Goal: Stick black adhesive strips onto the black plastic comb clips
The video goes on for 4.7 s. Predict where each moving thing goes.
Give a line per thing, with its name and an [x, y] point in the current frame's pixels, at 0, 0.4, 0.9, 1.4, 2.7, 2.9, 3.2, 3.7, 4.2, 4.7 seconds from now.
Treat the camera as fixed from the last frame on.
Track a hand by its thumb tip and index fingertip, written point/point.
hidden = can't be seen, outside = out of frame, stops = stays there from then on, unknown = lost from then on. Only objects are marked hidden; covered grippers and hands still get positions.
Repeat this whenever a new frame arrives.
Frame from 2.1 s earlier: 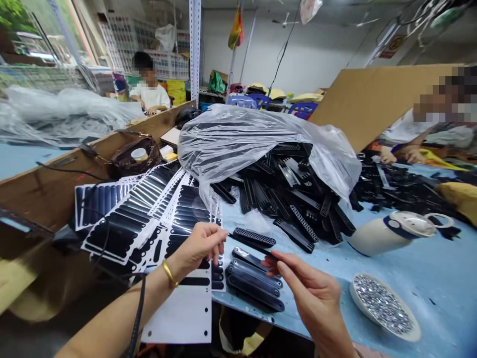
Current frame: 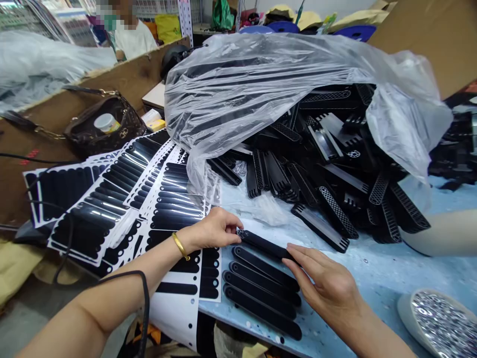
left hand: [240, 240]/[245, 234] [239, 240]/[246, 237] [239, 240]/[245, 236] [239, 241]/[245, 237] [240, 229]/[242, 233] [243, 231]/[241, 235] [243, 231]/[243, 234] [245, 228]/[245, 233] [247, 233]/[246, 238] [246, 235]/[246, 241]
right hand: [289, 258]/[279, 250] [285, 256]/[275, 248] [281, 254]/[274, 249] [281, 252]/[275, 251] [282, 253]/[276, 254] [283, 253]/[276, 253] [283, 253]/[275, 253] [285, 254]/[276, 251] stops

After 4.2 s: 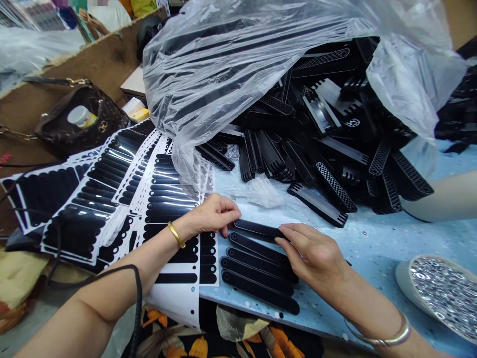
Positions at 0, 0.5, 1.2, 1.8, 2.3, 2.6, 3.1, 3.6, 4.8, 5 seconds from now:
black adhesive strip: [259, 230] [260, 231] [262, 232] [263, 232] [267, 230] [274, 233] stops
black plastic comb clip: [259, 232] [260, 234] [262, 234] [263, 234] [266, 233] [273, 234] stops
thin black pick tool: hidden hidden hidden hidden [328, 244] [328, 251] [296, 244] [292, 241] [307, 239] [312, 242]
left hand: [242, 217]/[242, 223] [242, 220]/[242, 226] [243, 221]/[240, 226] [245, 222]/[241, 227] [255, 223]/[256, 217] [281, 243]/[273, 236] [277, 242]/[276, 240] [277, 241]/[276, 241] [277, 242]/[283, 240] [276, 242]/[284, 239]
right hand: [281, 235]/[272, 234] [282, 237]/[275, 234] [285, 240]/[274, 231] [289, 241]/[281, 232] [337, 247]/[332, 251] [340, 259]/[329, 259] [310, 245]/[292, 245] [303, 241]/[288, 244] [316, 240]/[306, 240] [310, 239]/[300, 236]

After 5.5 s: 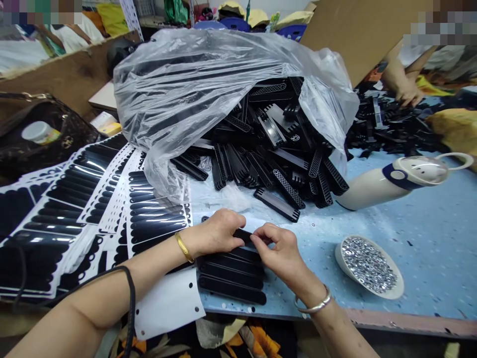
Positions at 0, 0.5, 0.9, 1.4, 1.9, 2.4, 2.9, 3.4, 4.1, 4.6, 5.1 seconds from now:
black adhesive strip: [242, 236] [236, 234] [234, 232] [233, 235] [234, 233] stops
black plastic comb clip: [242, 238] [234, 236] [232, 234] [233, 236] [234, 235] stops
left hand: [239, 241]/[240, 233] [221, 230]/[228, 234] [222, 230]/[224, 228] [223, 233]/[222, 235] stops
right hand: [254, 234]/[254, 244] [251, 231]/[253, 241] [251, 229]/[254, 239] [247, 232]/[252, 244] [252, 230]/[255, 240] [254, 230]/[258, 242] [252, 231]/[257, 238] [263, 226]/[260, 236] [254, 238]/[245, 239] [254, 239]/[248, 236] [256, 234]/[252, 233]

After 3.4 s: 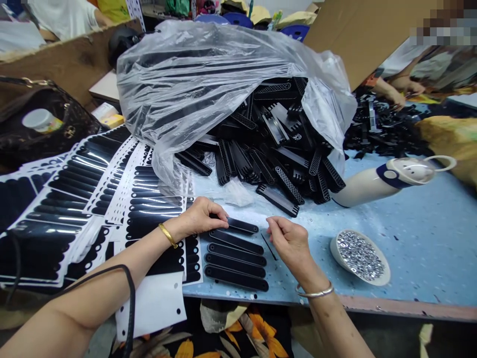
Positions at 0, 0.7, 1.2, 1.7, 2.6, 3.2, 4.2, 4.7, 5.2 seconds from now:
black adhesive strip: [239, 226] [240, 226] [242, 226] [243, 227] [221, 219] [217, 218] [234, 236] [236, 239] [235, 260]
black plastic comb clip: [239, 228] [240, 228] [242, 228] [243, 229] [221, 221] [217, 220] [233, 238] [235, 240] [234, 255]
thin black pick tool: [269, 247] hidden hidden hidden hidden hidden [283, 237] hidden hidden
left hand: [227, 226]/[226, 226] [228, 226]/[227, 226] [228, 226]/[226, 226] [228, 226]/[226, 226] [228, 227]/[225, 213] [219, 229]/[232, 198] [208, 218]/[213, 214] [208, 230]/[216, 209] [219, 285]/[220, 226]
right hand: [266, 220]/[263, 229] [257, 231]/[249, 232] [258, 232]/[252, 229] [259, 227]/[256, 226] [229, 210]/[238, 225] [225, 209]/[230, 224] [290, 244]/[285, 248] [254, 230]/[254, 233] [257, 236]/[253, 231]

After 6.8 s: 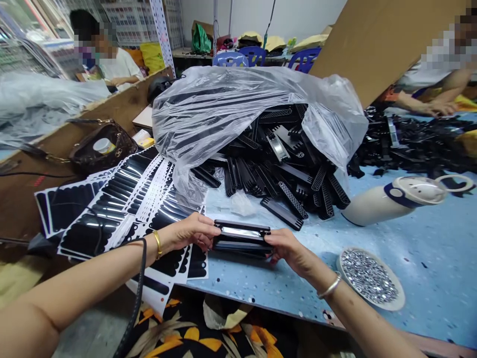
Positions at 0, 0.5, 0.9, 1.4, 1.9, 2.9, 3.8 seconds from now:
black plastic comb clip: [242, 228] [239, 219] [238, 216] [238, 216] [238, 216] hidden hidden
bunch of black comb clips: [242, 243] [240, 246] [240, 245] [237, 245] [232, 254] [261, 249] [265, 294]
left hand: [220, 233]/[216, 238] [220, 220]/[219, 236] [223, 230]/[217, 237] [214, 256]/[211, 253] [219, 265]/[218, 268] [231, 253]/[232, 243] [282, 285]/[273, 265]
right hand: [262, 238]/[261, 246] [257, 226]/[251, 244] [255, 224]/[252, 246] [267, 226]/[269, 229] [233, 243]/[241, 234] [260, 241]/[265, 242] [270, 268]/[270, 262]

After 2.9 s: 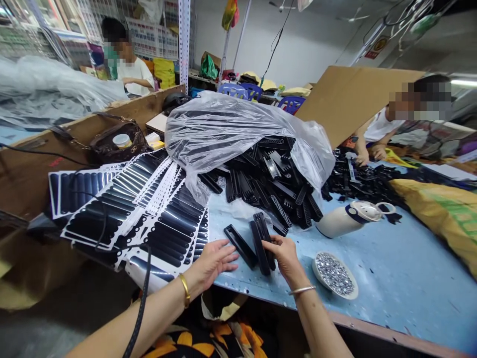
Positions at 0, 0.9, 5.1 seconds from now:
bunch of black comb clips: [261, 244] [268, 272] hidden
left hand: [236, 246]/[234, 241] [280, 266]/[270, 257] unknown
right hand: [258, 240]/[261, 242] [267, 260]/[265, 258] unknown

